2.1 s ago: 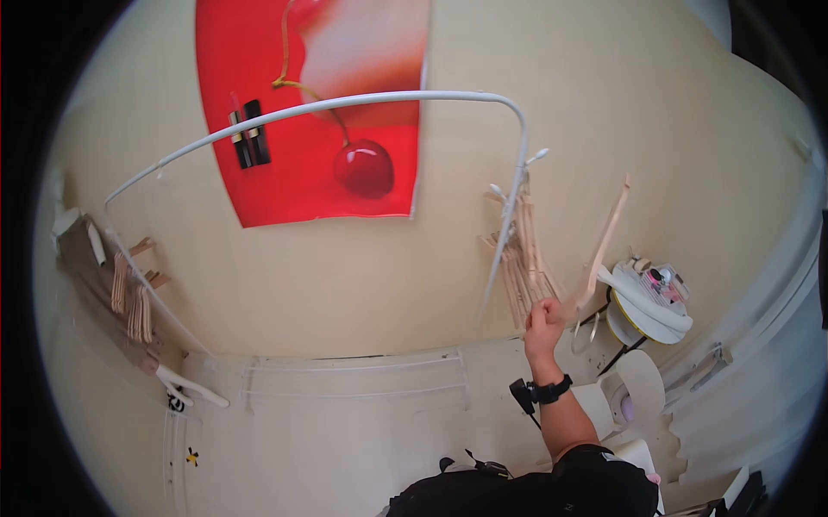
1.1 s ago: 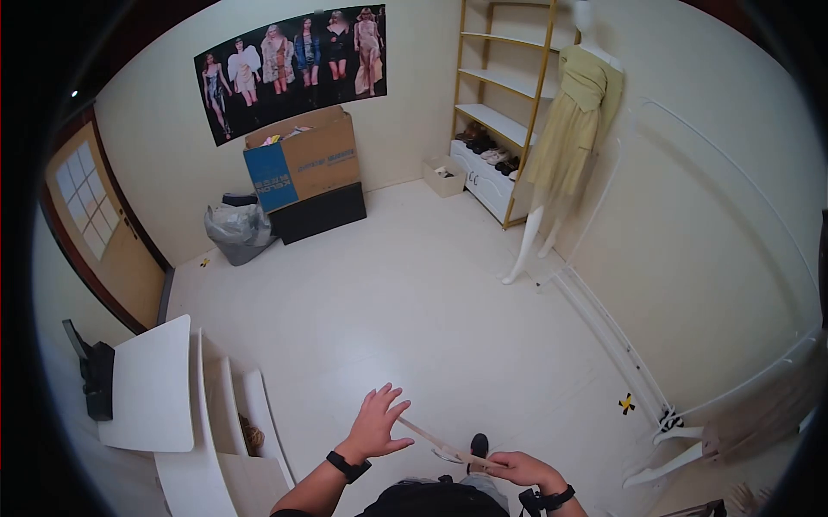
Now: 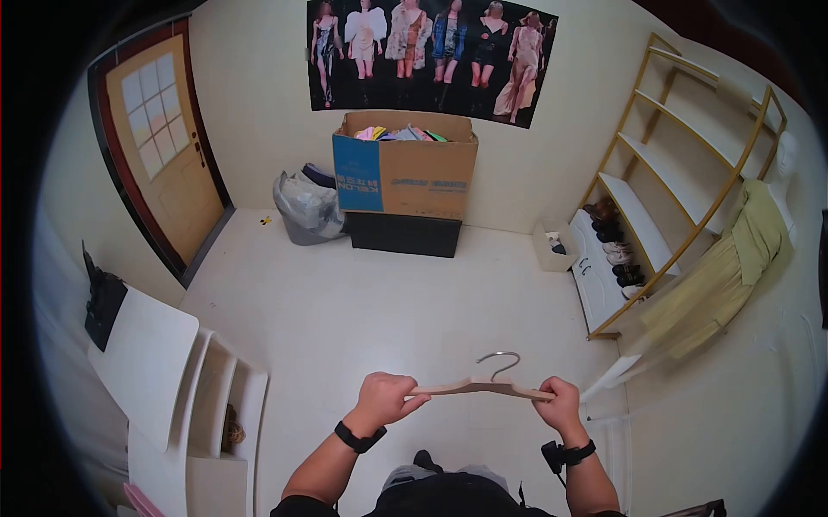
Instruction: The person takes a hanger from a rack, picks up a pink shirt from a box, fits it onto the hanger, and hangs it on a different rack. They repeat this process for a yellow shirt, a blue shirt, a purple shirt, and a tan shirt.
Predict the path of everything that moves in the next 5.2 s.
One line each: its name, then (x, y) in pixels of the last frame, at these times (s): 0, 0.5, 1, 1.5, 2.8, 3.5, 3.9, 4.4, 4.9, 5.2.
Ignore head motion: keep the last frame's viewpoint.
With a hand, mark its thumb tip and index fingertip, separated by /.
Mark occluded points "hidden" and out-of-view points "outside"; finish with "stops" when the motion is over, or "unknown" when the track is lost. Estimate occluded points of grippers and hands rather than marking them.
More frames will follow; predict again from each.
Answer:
wooden hanger: (484, 386) (431, 314) (386, 207) (400, 150) (468, 125) (462, 115) (447, 108) (456, 106) (468, 104) (468, 102)
pink T-shirt with logo: (365, 133) (365, 133) (365, 133) (365, 133) (365, 133) (367, 118) (417, 103) (430, 109) (438, 109) (439, 107)
left hand: (427, 398)/(405, 396) (402, 330)/(390, 347) (367, 230)/(361, 244) (374, 151)/(365, 155) (398, 113)/(395, 116) (382, 113)/(380, 116) (441, 113)/(444, 108) (432, 125)/(434, 117) (432, 116)/(435, 115) (431, 111)/(431, 113)
right hand: (530, 395)/(537, 394) (474, 327)/(479, 330) (427, 206)/(429, 207) (420, 166)/(423, 170) (471, 122)/(466, 126) (465, 110)/(461, 116) (443, 110)/(444, 107) (451, 109)/(452, 105) (464, 106)/(466, 102) (463, 104)/(465, 99)

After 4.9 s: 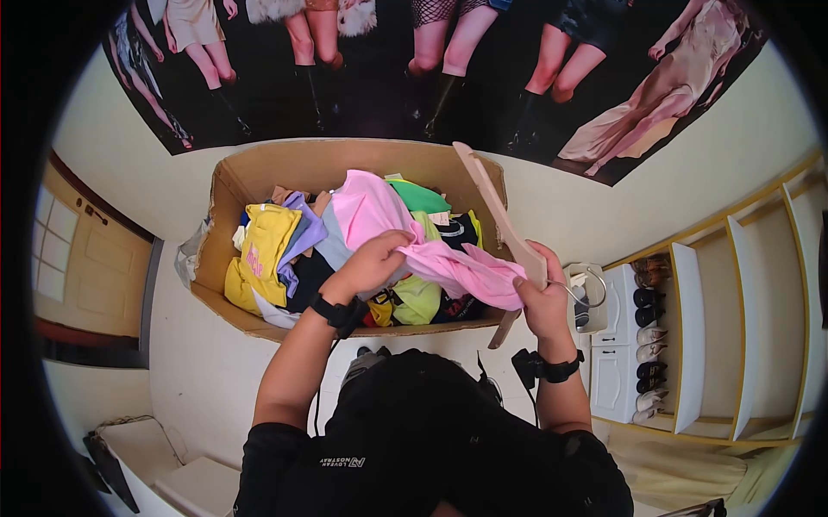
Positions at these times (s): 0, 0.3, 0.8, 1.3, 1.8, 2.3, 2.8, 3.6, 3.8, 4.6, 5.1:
wooden hanger: (532, 265) (532, 262) (529, 258) (552, 221) (668, 224) (502, 187) (438, 182) (468, 228) (458, 225) (511, 207) (467, 216)
pink T-shirt with logo: (420, 249) (425, 250) (420, 256) (409, 208) (375, 210) (339, 202) (314, 211) (367, 263) (384, 283) (383, 264) (348, 284)
left hand: (403, 257)/(411, 246) (397, 241)/(399, 240) (370, 196)/(378, 193) (428, 66)/(433, 46) (427, 56)/(423, 45) (305, 65)/(311, 60) (274, 69)/(279, 61) (302, 153)/(300, 149) (356, 216)/(350, 201) (263, 235)/(254, 226) (244, 249)/(251, 248)
right hand: (515, 280)/(525, 243) (515, 276)/(525, 238) (510, 266)/(520, 229) (547, 223)/(549, 197) (680, 276)/(624, 177) (520, 209)/(490, 144) (444, 201)/(433, 149) (469, 239)/(448, 215) (464, 238)/(444, 219) (520, 212)/(498, 189) (478, 226)/(450, 205)

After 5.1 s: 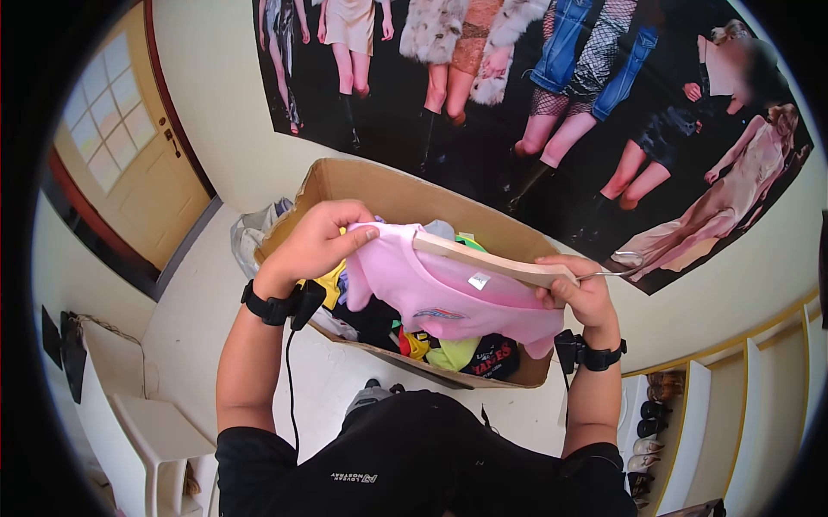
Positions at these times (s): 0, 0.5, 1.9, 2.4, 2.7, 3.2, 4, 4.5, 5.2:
wooden hanger: (546, 274) (501, 270) hidden outside outside outside hidden hidden hidden
pink T-shirt with logo: (446, 295) (414, 302) hidden outside outside outside outside outside hidden
left hand: (374, 235)/(374, 237) (351, 265)/(351, 243) unknown
right hand: (553, 283)/(536, 263) (512, 277)/(495, 259) unknown

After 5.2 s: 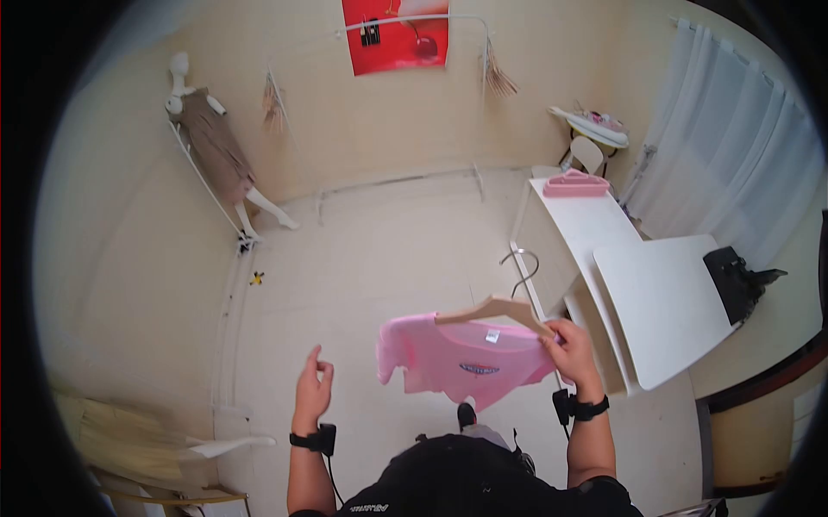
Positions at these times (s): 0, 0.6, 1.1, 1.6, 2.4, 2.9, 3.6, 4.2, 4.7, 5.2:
wooden hanger: (505, 308) (416, 274) (289, 251) (241, 245) (175, 260) (127, 296) (99, 285) (109, 267) (99, 298) (63, 298)
pink T-shirt with logo: (466, 359) (434, 310) (324, 301) (280, 287) (217, 283) (169, 311) (127, 321) (137, 292) (134, 320) (97, 329)
left hand: (329, 368)/(319, 348) (381, 315)/(371, 296) (274, 291)/(272, 293) (228, 280)/(226, 284) (167, 286)/(164, 289) (132, 314)/(134, 319) (106, 293)/(106, 296) (118, 293)/(120, 295) (108, 302)/(108, 306) (75, 300)/(75, 306)
right hand: (544, 340)/(545, 328) (462, 270)/(459, 264) (321, 242)/(320, 238) (276, 224)/(272, 216) (204, 230)/(202, 239) (136, 265)/(137, 268) (95, 271)/(86, 278) (101, 259)/(96, 266) (92, 290)/(85, 288) (117, 290)/(115, 291)

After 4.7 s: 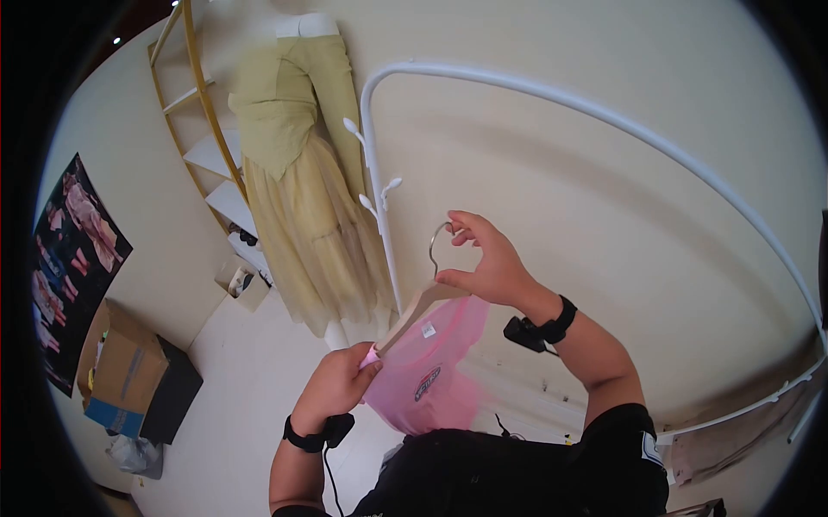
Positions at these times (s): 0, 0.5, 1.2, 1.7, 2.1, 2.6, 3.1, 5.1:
wooden hanger: (433, 292) (414, 110) (437, 133) stops
pink T-shirt with logo: (427, 368) (417, 238) (387, 242) (430, 247) stops
left hand: (381, 366)/(381, 355) (371, 199)/(363, 196) (328, 294)/(315, 271) (365, 489)/(355, 495) (340, 516)/outside outside (227, 488)/(232, 490) unknown
right hand: (442, 271)/(457, 225) (501, 322)/(504, 310) (498, 349)/(497, 345) (462, 383)/(463, 377) (439, 409)/(439, 408) (307, 390)/(310, 389) (222, 357)/(226, 358) unknown

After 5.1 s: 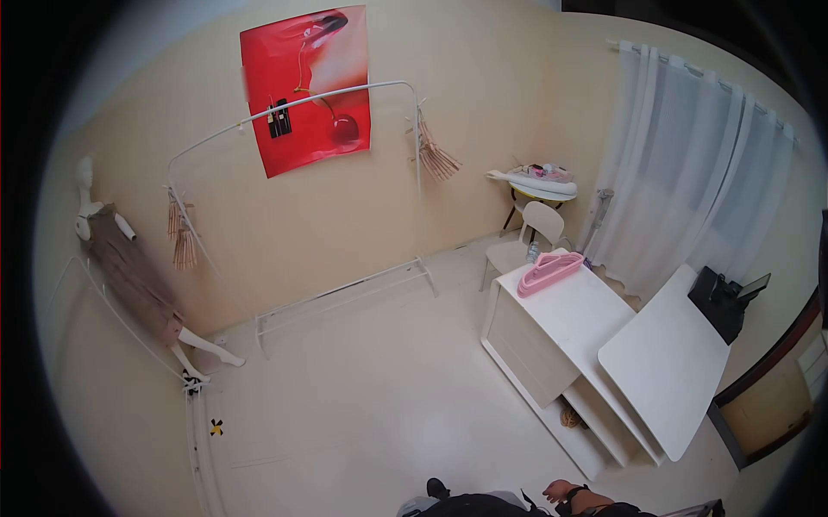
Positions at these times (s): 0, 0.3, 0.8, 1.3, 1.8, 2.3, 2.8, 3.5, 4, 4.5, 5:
wooden hanger: hidden hidden hidden hidden hidden (170, 205) (168, 200) (136, 260) (179, 328) (194, 437) outside

